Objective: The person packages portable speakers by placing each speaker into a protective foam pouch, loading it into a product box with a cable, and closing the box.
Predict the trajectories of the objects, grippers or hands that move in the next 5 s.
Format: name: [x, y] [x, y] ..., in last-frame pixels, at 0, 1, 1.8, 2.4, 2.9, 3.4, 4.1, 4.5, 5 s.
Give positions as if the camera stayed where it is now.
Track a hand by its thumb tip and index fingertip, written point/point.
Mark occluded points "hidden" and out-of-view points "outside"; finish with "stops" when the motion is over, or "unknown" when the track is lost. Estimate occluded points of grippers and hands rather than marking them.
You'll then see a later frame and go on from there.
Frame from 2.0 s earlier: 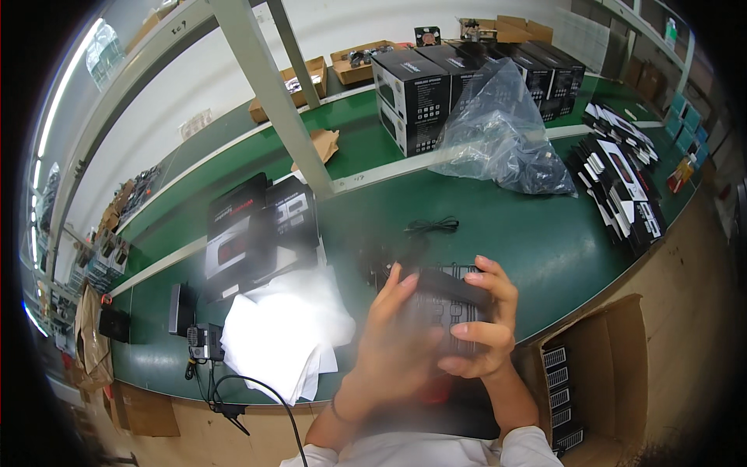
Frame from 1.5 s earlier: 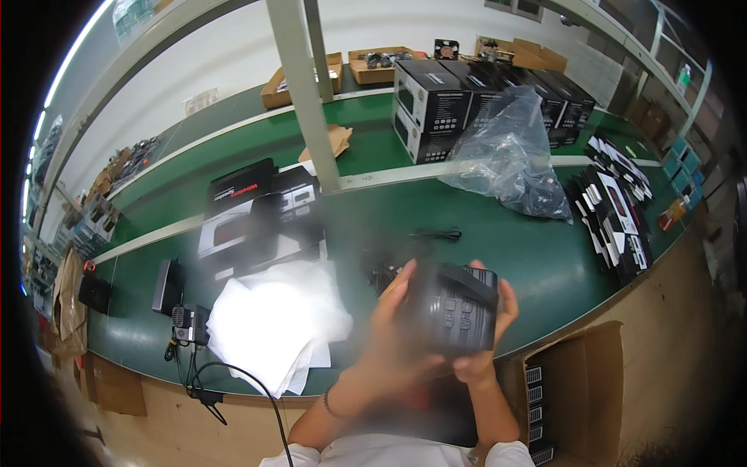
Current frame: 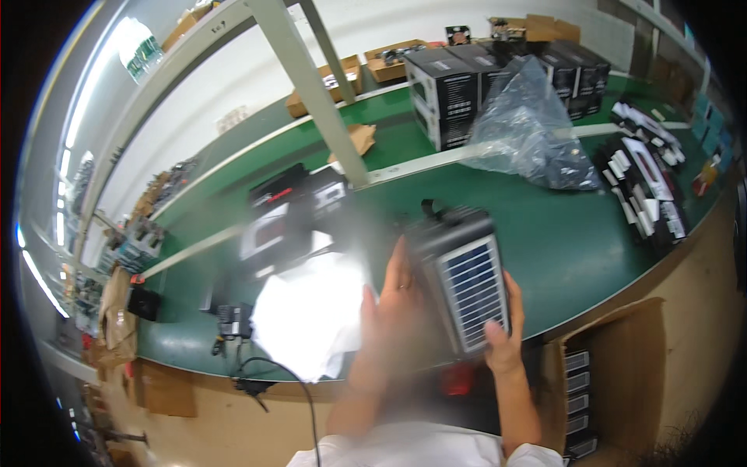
black portable speaker with solar panel: [461, 284] [553, 264] [496, 277] [474, 263] stops
white foam pouch: hidden hidden hidden [308, 306] [354, 354] [473, 400] [479, 401] [471, 391] [469, 380]
left hand: [353, 280]/[404, 241] [464, 327]/[455, 249] [484, 340]/[447, 269] [299, 300]/[295, 300] [380, 332]/[359, 319] [438, 409]/[442, 372] [466, 399]/[470, 368] [467, 407]/[465, 375] [431, 383]/[453, 380]
right hand: [491, 323]/[490, 271] [568, 296]/[528, 258] [512, 272]/[523, 235] [534, 292]/[538, 255] [395, 434]/[459, 357] [525, 378]/[532, 353] [485, 394]/[499, 358] [487, 403]/[525, 377] [505, 394]/[480, 386]

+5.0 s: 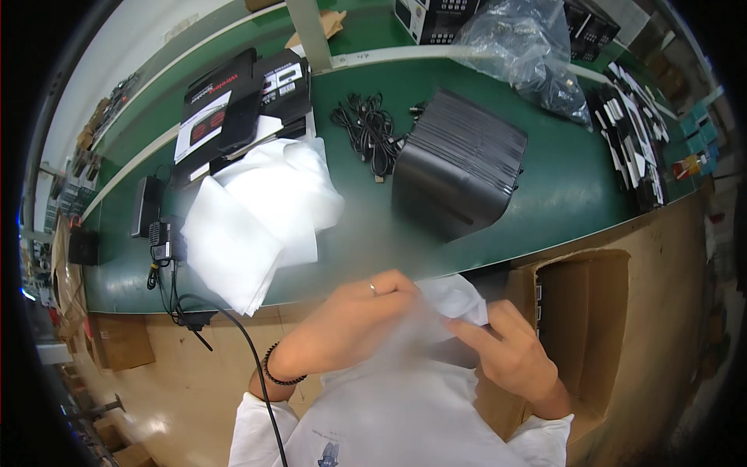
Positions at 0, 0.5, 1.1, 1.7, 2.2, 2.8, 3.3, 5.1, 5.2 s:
black portable speaker with solar panel: [459, 166] [459, 166] [459, 166] hidden hidden hidden hidden [545, 89] [544, 85]
white foam pouch: [438, 315] [452, 345] [441, 214] [479, 187] [473, 167] [467, 193] [462, 199] [521, 132] [522, 130]
left hand: [391, 318]/[420, 315] [376, 314]/[379, 310] [399, 137]/[391, 132] [404, 113]/[394, 120] [391, 124]/[380, 136] [371, 134]/[391, 138] [391, 158]/[398, 167] [500, 97]/[497, 69] [498, 96]/[500, 68]
right hand: [479, 335]/[451, 324] [512, 382]/[527, 372] [520, 188]/[513, 201] [512, 141]/[499, 152] [495, 131]/[486, 145] [517, 157]/[508, 147] [509, 162]/[506, 145] [588, 102]/[575, 95] [594, 103]/[579, 96]

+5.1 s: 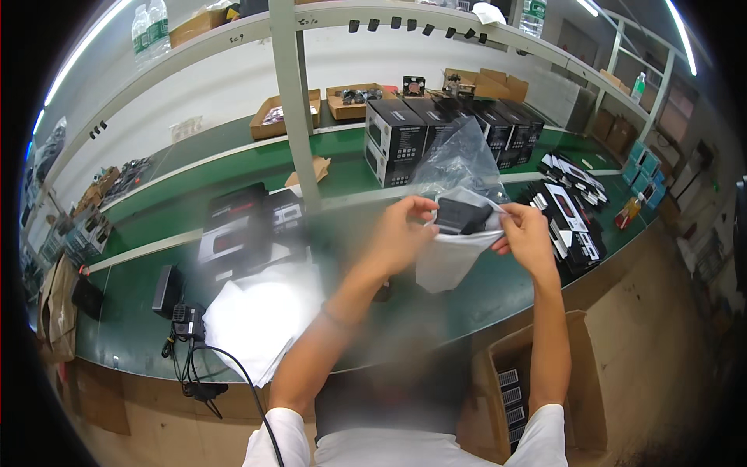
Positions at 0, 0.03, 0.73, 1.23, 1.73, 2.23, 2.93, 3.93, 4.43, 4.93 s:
wireless speaker product box: [567, 216] [567, 216] [567, 216] [569, 242] [482, 335] [427, 382] [447, 376] stops
left hand: [434, 231]/[432, 210] [433, 231]/[434, 210] [374, 267]/[377, 233] [399, 271]/[385, 232] [425, 380]/[422, 378] [389, 383]/[337, 351] [413, 452]/[375, 356] [401, 403]/[380, 365] [400, 399]/[382, 351] [409, 411]/[409, 390]
right hand: [501, 215]/[493, 212] [506, 214]/[497, 211] [506, 252]/[534, 234] [562, 294]/[564, 281] [522, 369]/[574, 338] [490, 419]/[498, 388] [532, 394]/[522, 363] [496, 405]/[513, 380] [518, 405]/[512, 373] [481, 412]/[494, 394]

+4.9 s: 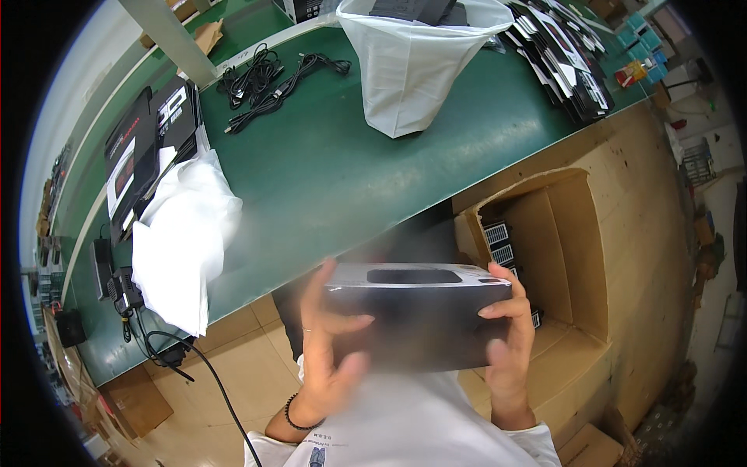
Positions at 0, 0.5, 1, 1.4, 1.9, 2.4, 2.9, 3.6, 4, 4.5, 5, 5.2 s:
white foam pouch: [412, 70] [412, 70] [412, 70] [412, 70] [427, 24] [440, 46] [584, 19] [341, 142] [356, 153] [341, 134] stops
wireless speaker product box: [418, 315] [465, 305] [472, 318] [280, 200] [289, 169] [288, 176] [322, 128] [339, 121] [362, 127] [349, 118] [331, 104] [359, 111]
bundled black USB cable: [256, 111] [256, 111] hidden hidden hidden hidden hidden hidden hidden hidden [449, 120] [538, 54]
left hand: [371, 348]/[364, 319] [419, 326]/[410, 297] [323, 379]/[327, 255] [288, 327]/[185, 249] [300, 281]/[211, 232] [297, 287]/[210, 239] [308, 214]/[225, 151] [270, 164]/[263, 125] [258, 167]/[263, 130] [242, 142]/[233, 136] [365, 234]/[295, 171] [386, 210]/[322, 147]
right hand: [472, 336]/[490, 311] [498, 332]/[541, 307] [507, 383]/[553, 405] [521, 186]/[516, 152] [411, 74]/[335, 38] [453, 60]/[405, 32] [674, 84]/outside [391, 189]/[360, 92] [421, 216]/[398, 108] [394, 209]/[404, 108] [426, 147]/[411, 124] [548, 70]/[528, 58]

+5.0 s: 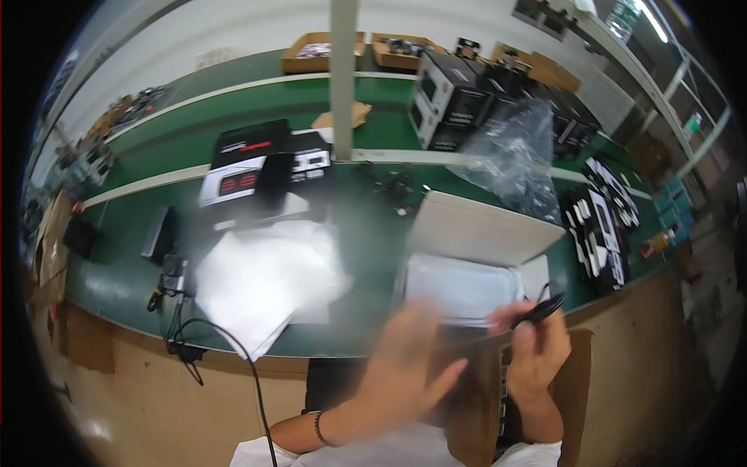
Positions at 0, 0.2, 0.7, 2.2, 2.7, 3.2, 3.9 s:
wireless speaker product box: [473, 271] [474, 272] [471, 272] [474, 271] [462, 270] [458, 267] [458, 304]
bundled black USB cable: [537, 312] [594, 276] [549, 271] hidden hidden hidden hidden
left hand: [456, 359]/[437, 306] [462, 344]/[444, 289] [454, 327]/[459, 299] [462, 341]/[463, 289] [521, 334]/[532, 311] [422, 284]/[430, 259] [416, 346]/[423, 287]
right hand: [521, 324]/[515, 306] [594, 279]/[586, 265] [522, 298]/[528, 282] [562, 282]/[574, 256] [535, 286]/[522, 258] [494, 294]/[512, 251] [484, 353]/[504, 296]

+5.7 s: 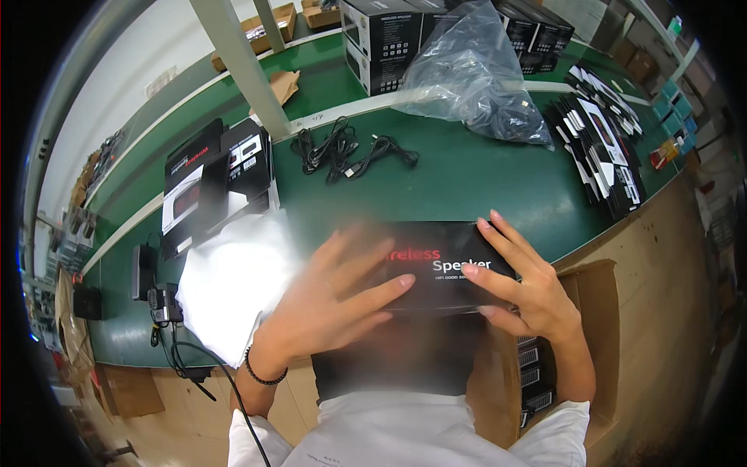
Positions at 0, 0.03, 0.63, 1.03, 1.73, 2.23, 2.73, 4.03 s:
wireless speaker product box: [430, 271] [429, 271] [423, 276] [427, 272] [421, 267] [400, 246] [321, 35] hidden
left hand: [382, 317]/[407, 283] [382, 316]/[408, 284] [375, 335]/[400, 295] [360, 321]/[376, 299] [367, 305]/[381, 290] [361, 298]/[329, 256] [350, 305]/[348, 274] [370, 313]/[378, 259]
right hand: [480, 308]/[463, 268] [480, 308]/[462, 271] [476, 322]/[457, 286] [484, 322]/[465, 286] [423, 309]/[406, 233] [423, 285]/[421, 194] [304, 45]/[342, 7] [526, 378]/[540, 386]

